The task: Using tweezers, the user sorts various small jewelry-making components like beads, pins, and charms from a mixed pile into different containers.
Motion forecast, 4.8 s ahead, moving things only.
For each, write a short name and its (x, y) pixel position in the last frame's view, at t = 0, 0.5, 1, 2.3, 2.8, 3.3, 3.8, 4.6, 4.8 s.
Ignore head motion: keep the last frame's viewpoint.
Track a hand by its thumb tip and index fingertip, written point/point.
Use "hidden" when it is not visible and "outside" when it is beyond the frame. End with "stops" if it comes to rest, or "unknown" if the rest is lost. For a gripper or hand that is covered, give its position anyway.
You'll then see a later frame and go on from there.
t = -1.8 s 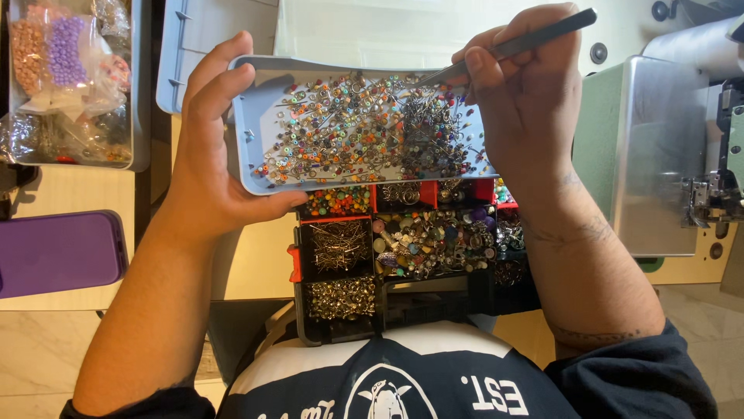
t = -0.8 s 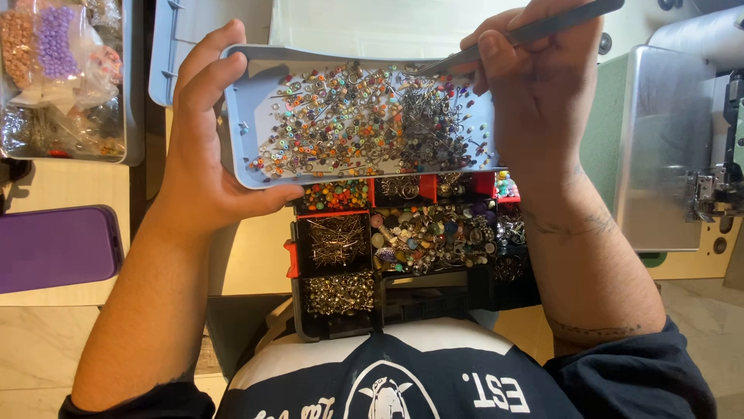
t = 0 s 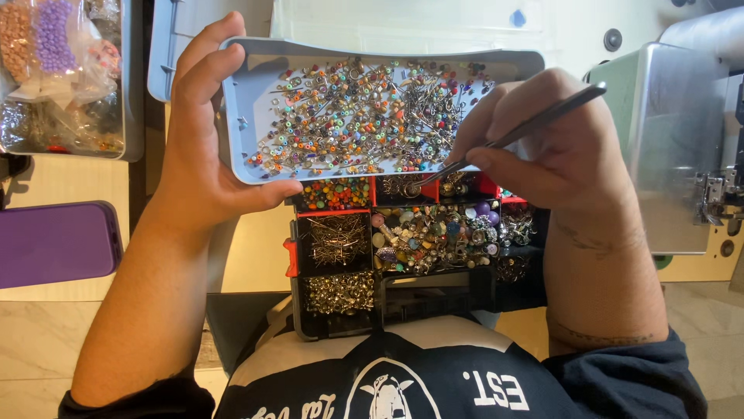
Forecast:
metal tweezers: (506, 140) (539, 84) (511, 105) (502, 162) (415, 215) (472, 120) (442, 129) (433, 134) (433, 134)
right hand: (472, 154)/(500, 129) (499, 89)/(537, 69) (473, 110)/(502, 103) (459, 175)/(491, 152) (388, 228)/(395, 210) (419, 139)/(449, 116) (401, 138)/(422, 129) (395, 144)/(416, 133) (396, 144)/(415, 133)

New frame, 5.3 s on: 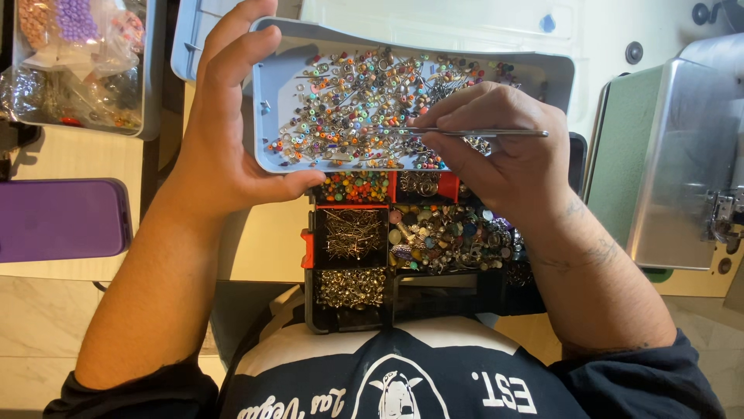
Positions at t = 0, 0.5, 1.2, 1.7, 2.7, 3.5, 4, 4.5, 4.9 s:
metal tweezers: (463, 132) (471, 171) (444, 149) (459, 143) (450, 136) (468, 198) (458, 249) (638, 273) (492, 312)
left hand: (328, 175)/(274, 40) (327, 173)/(275, 37) (327, 175)/(276, 39) (326, 174)/(273, 38) (325, 174)/(274, 39) (322, 168)/(269, 39) (327, 168)/(273, 37) (302, 163)/(258, 19) (293, 151)/(250, 33)
right hand: (426, 137)/(448, 130) (436, 183)/(460, 170) (415, 152)/(428, 145) (421, 146)/(440, 138) (411, 142)/(429, 134) (437, 218)/(457, 203) (433, 276)/(439, 260) (579, 280)/(607, 253) (472, 318)/(483, 310)

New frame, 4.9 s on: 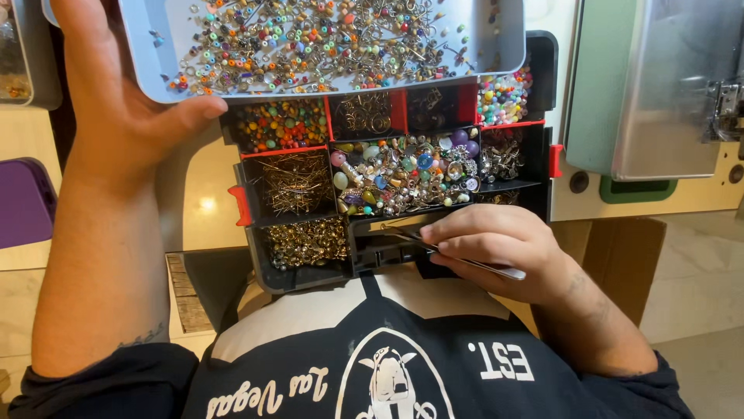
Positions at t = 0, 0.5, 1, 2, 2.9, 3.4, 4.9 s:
light blue tray of mixed beads: (325, 14) (325, 14) (322, 11) (323, 7) (340, 20) (353, 40) (392, 224)
metal tweezers: (456, 254) (440, 247) (438, 247) (436, 238) (519, 167) (622, 0) (591, 171)
left hand: (210, 103)/outside (213, 110)/outside (215, 112)/outside (213, 109)/outside (238, 115)/outside (244, 132)/outside (301, 310)/(203, 186)
right hand: (435, 262)/(445, 252) (423, 254)/(432, 246) (422, 255)/(431, 247) (421, 246)/(433, 239) (477, 175)/(488, 158) (618, 7)/outside (612, 208)/(594, 183)

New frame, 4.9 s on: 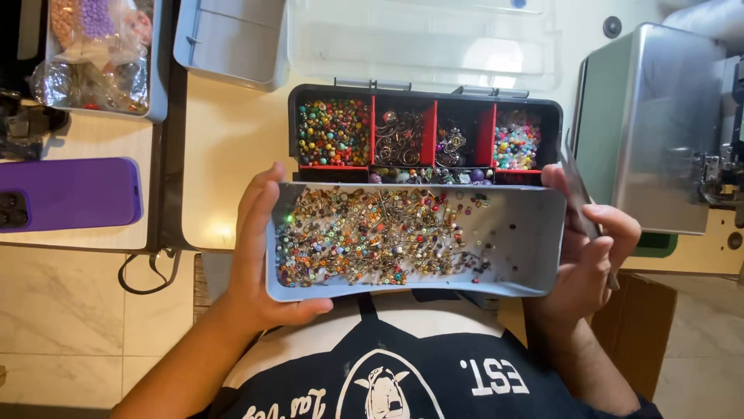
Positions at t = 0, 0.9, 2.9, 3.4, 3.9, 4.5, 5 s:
light blue tray of mixed beads: (415, 240) (435, 124) (407, 272) (386, 268) (389, 263) (389, 274) (390, 281)
metal tweezers: (587, 209) (626, 102) (545, 281) (533, 276) (513, 313) (484, 319) (484, 319)
left hand: (330, 305)/(273, 186) (347, 168)/(302, 26) unknown
right hand: (605, 240)/(591, 220) (634, 146)/(616, 124) (512, 300)/(540, 295) (494, 283)/(520, 284) (502, 330)/(504, 297) (462, 307)/(476, 312) (458, 303)/(470, 310)

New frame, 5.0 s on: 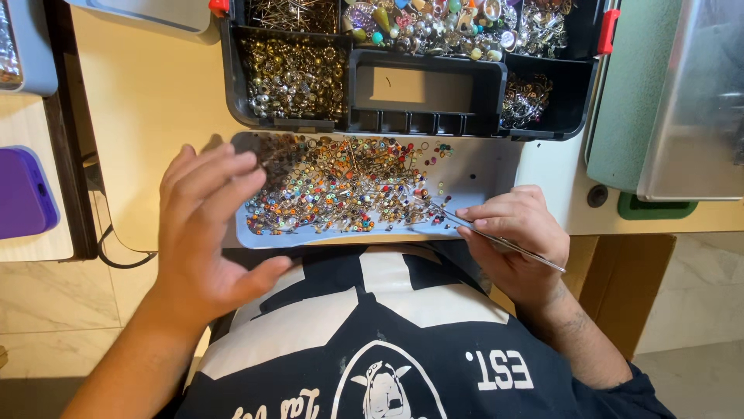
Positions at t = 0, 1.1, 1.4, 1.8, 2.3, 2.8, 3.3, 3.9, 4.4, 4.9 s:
metal tweezers: (498, 239) (471, 229) (473, 230) (467, 235) (462, 230) (443, 246) (464, 247) (467, 238) stops
small silver bead: hidden hidden hidden hidden hidden (336, 204) (300, 197) (261, 188) stops
left hand: (287, 260)/(260, 178) (236, 224)/(281, 188) (236, 222)/(281, 189) (188, 200)/(232, 173) (158, 182)/(203, 151) (301, 180)/(356, 161) (286, 190)/(300, 138) (252, 172)/(291, 141) stops
right hand: (462, 227)/(479, 230) (438, 221)/(454, 222) (437, 222)/(454, 222) (433, 226)/(448, 227) (423, 218)/(442, 222) (406, 249)/(433, 241) (437, 253)/(446, 245) (439, 236)/(457, 236) (434, 240)/(450, 238) (441, 241)/(455, 237)

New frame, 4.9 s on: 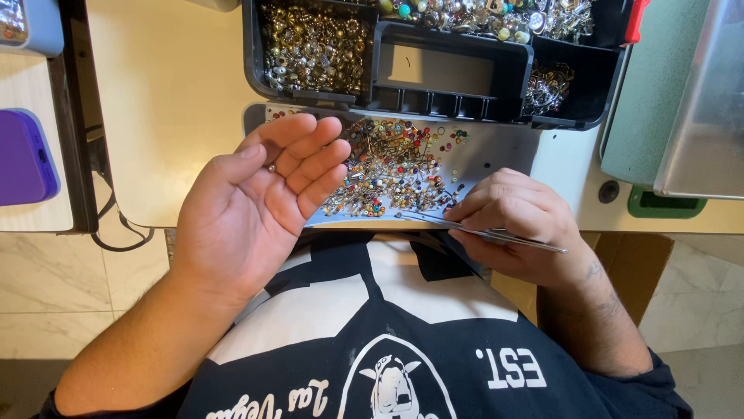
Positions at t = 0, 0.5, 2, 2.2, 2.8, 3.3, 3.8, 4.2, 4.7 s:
metal tweezers: (480, 232) (478, 234) (479, 231) (480, 231) (441, 216) (440, 233) (440, 232) (479, 217) (478, 208)
small silver bead: (272, 168) (260, 164) (253, 168) (253, 169) (294, 190) (217, 172) (221, 178) (305, 189) (192, 163)
small silver bead: hidden hidden hidden hidden (306, 187) (235, 182) (238, 187) (314, 201) (210, 173)
small silver bead: hidden hidden hidden hidden hidden hidden hidden (358, 175) (223, 149)
left hand: (262, 151)/(306, 125) (247, 151)/(292, 122) (244, 144)/(288, 122) (245, 147)/(290, 122) (298, 175)/(344, 145) (205, 160)/(245, 115) (206, 163)/(250, 127) (307, 169)/(362, 144) (174, 150)/(217, 101)
right hand: (454, 231)/(469, 228) (446, 233)/(462, 231) (451, 234)/(465, 228) (451, 234)/(465, 228) (406, 219)/(421, 203) (401, 231)/(419, 229) (403, 231)/(418, 227) (434, 217)/(463, 211) (438, 199)/(459, 194)

